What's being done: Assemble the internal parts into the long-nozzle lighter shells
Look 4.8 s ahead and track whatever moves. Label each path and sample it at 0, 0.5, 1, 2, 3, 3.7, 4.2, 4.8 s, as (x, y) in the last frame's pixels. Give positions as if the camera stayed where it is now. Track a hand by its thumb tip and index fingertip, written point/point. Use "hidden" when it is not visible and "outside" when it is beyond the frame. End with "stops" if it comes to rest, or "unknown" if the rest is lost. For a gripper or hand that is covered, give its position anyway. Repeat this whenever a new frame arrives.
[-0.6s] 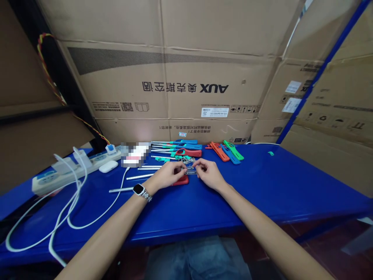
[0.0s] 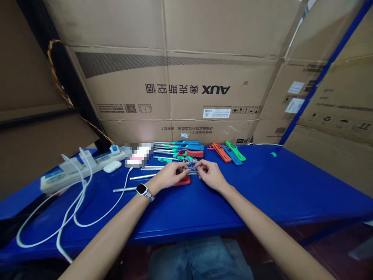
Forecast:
small red screwdriver: hidden hidden hidden (197, 165) (191, 160) (191, 162) stops
left hand: (190, 171)/(188, 175) (190, 172)/(188, 175) (188, 170)/(187, 174) (191, 163)/(192, 164) (189, 184)/(187, 181) (189, 184)/(186, 181) (201, 150)/(195, 153) (198, 151)/(193, 153)
right hand: (198, 169)/(194, 170) (198, 170)/(194, 171) (197, 171)/(193, 172) (199, 170)/(202, 171) (188, 162)/(188, 158) (186, 166)/(189, 163) (184, 163)/(196, 167) (185, 162)/(194, 162)

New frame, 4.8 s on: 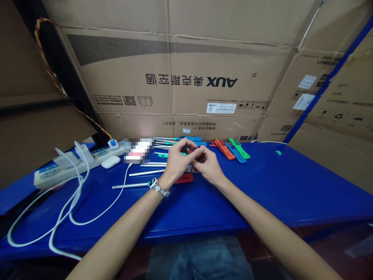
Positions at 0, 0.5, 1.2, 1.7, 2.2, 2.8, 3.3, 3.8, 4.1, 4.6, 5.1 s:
red long-nozzle lighter: (178, 179) (178, 179) (178, 179) (178, 179) (178, 179) (178, 178) (176, 178) (181, 179) (186, 170) (187, 136) (186, 137)
small red screwdriver: (191, 158) (192, 158) (191, 158) (192, 157) (192, 158) (194, 162) (203, 166) (211, 180) stops
left hand: (202, 148)/(197, 149) (202, 148)/(200, 146) (203, 148)/(198, 151) (201, 150)/(199, 145) (195, 150)/(196, 149) (187, 183)/(185, 176) (183, 183)/(180, 176) (186, 183)/(186, 178) (192, 174)/(193, 169) (176, 143)/(184, 134) (179, 146)/(184, 136)
right hand: (187, 158)/(197, 159) (188, 159)/(192, 158) (186, 161)/(191, 158) (189, 159)/(191, 160) (191, 158)/(187, 158) (189, 158)/(200, 157) (197, 152)/(201, 159) (199, 165)/(203, 167) (194, 177)/(188, 169) (194, 139)/(192, 137) (189, 147)/(187, 137)

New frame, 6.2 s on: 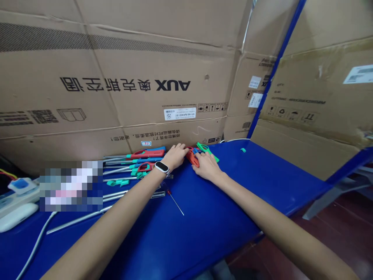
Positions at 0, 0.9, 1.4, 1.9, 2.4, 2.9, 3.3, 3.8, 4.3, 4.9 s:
orange lighter shell half: (193, 159) (165, 182) (141, 210) (141, 212) (138, 213) (138, 223) (134, 224) stops
orange lighter shell half: (191, 156) (161, 181) (127, 216) (120, 219) (109, 209) (141, 200) (136, 179) (131, 180) (125, 185) (125, 185)
lighter inner mechanism with metal nozzle: (119, 194) (119, 194) (119, 194) (119, 194) (119, 194) (119, 194) (122, 198) (132, 191) (135, 192) (134, 189)
left hand: (183, 156)/(187, 154) (156, 185)/(154, 183) (134, 217)/(123, 218) (132, 205)/(132, 189) (106, 197)/(106, 199) (119, 224)/(115, 228) (121, 201)/(123, 203) (128, 193)/(132, 191) (130, 192)/(131, 189) (129, 183)/(134, 181)
right hand: (194, 166)/(195, 159) (168, 188)/(166, 185) (143, 217)/(143, 207) (149, 199)/(151, 202) (151, 204)/(155, 195) (161, 193)/(162, 186) (152, 175)/(154, 170) (152, 174)/(150, 167) (148, 199)/(151, 191) (151, 188)/(151, 189)

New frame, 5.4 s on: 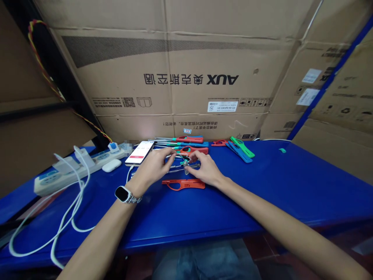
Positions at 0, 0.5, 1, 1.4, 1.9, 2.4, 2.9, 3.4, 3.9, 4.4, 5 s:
lighter inner mechanism with metal nozzle: (181, 158) (178, 157) (182, 158) (183, 159) (183, 161) (178, 175) (184, 176) (186, 176) (185, 178) (185, 179) (187, 182)
left hand: (175, 155)/(176, 159) (174, 152)/(175, 155) (175, 155)/(174, 158) (178, 162)/(176, 161) (177, 165)/(175, 163) (170, 178)/(170, 177) (180, 180)/(182, 179) (181, 182)/(185, 184) (180, 185)/(182, 188) (179, 190)/(181, 195) (184, 193)/(183, 194)
right hand: (186, 168)/(189, 161) (177, 173)/(178, 169) (188, 165)/(189, 164) (191, 164)/(192, 163) (190, 167)/(193, 162) (185, 180)/(187, 180) (184, 180)/(186, 183) (188, 176)/(184, 175) (187, 180)/(182, 179) (185, 182)/(180, 175) (195, 182)/(192, 183)

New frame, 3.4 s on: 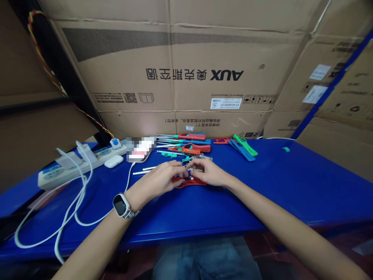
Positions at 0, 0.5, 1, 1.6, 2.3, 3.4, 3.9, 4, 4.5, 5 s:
lighter inner mechanism with metal nozzle: (188, 173) (187, 175) (187, 176) (189, 179) (190, 179) (192, 181) (190, 179) (190, 179) (184, 178) (185, 178)
left hand: (183, 179)/(187, 180) (181, 181)/(184, 184) (181, 187)/(183, 192) (186, 190)/(184, 191) (188, 177)/(188, 179) (189, 187)/(191, 182) (184, 188)/(184, 180) (185, 189)/(184, 182) (180, 178)/(181, 181) (178, 179)/(181, 181)
right hand: (190, 173)/(186, 172) (189, 177)/(184, 176) (187, 179)/(182, 172) (197, 179)/(194, 180) (197, 180)/(194, 183) (198, 182)/(195, 185) (201, 181)/(199, 183) (198, 179)/(195, 180) (189, 176)/(189, 179) (193, 176)/(189, 179)

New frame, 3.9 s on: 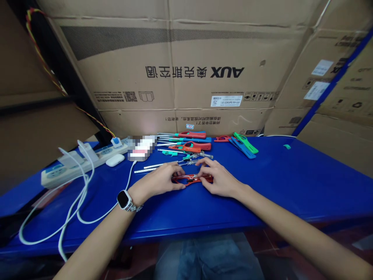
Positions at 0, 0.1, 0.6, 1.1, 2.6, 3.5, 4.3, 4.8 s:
lighter inner mechanism with metal nozzle: (191, 177) (190, 177) (185, 176) (186, 176) (181, 177) (186, 175) stops
left hand: (185, 186)/(185, 178) (186, 186)/(184, 180) (181, 176)/(182, 179) (179, 177)/(182, 179) (176, 177)/(176, 180) (181, 174)/(182, 178) stops
right hand: (202, 179)/(200, 181) (199, 177)/(196, 178) (190, 174)/(189, 177) (194, 174)/(190, 177) (194, 174)/(191, 176) (194, 173)/(191, 176) (189, 173)/(190, 176) (188, 175)/(187, 178)

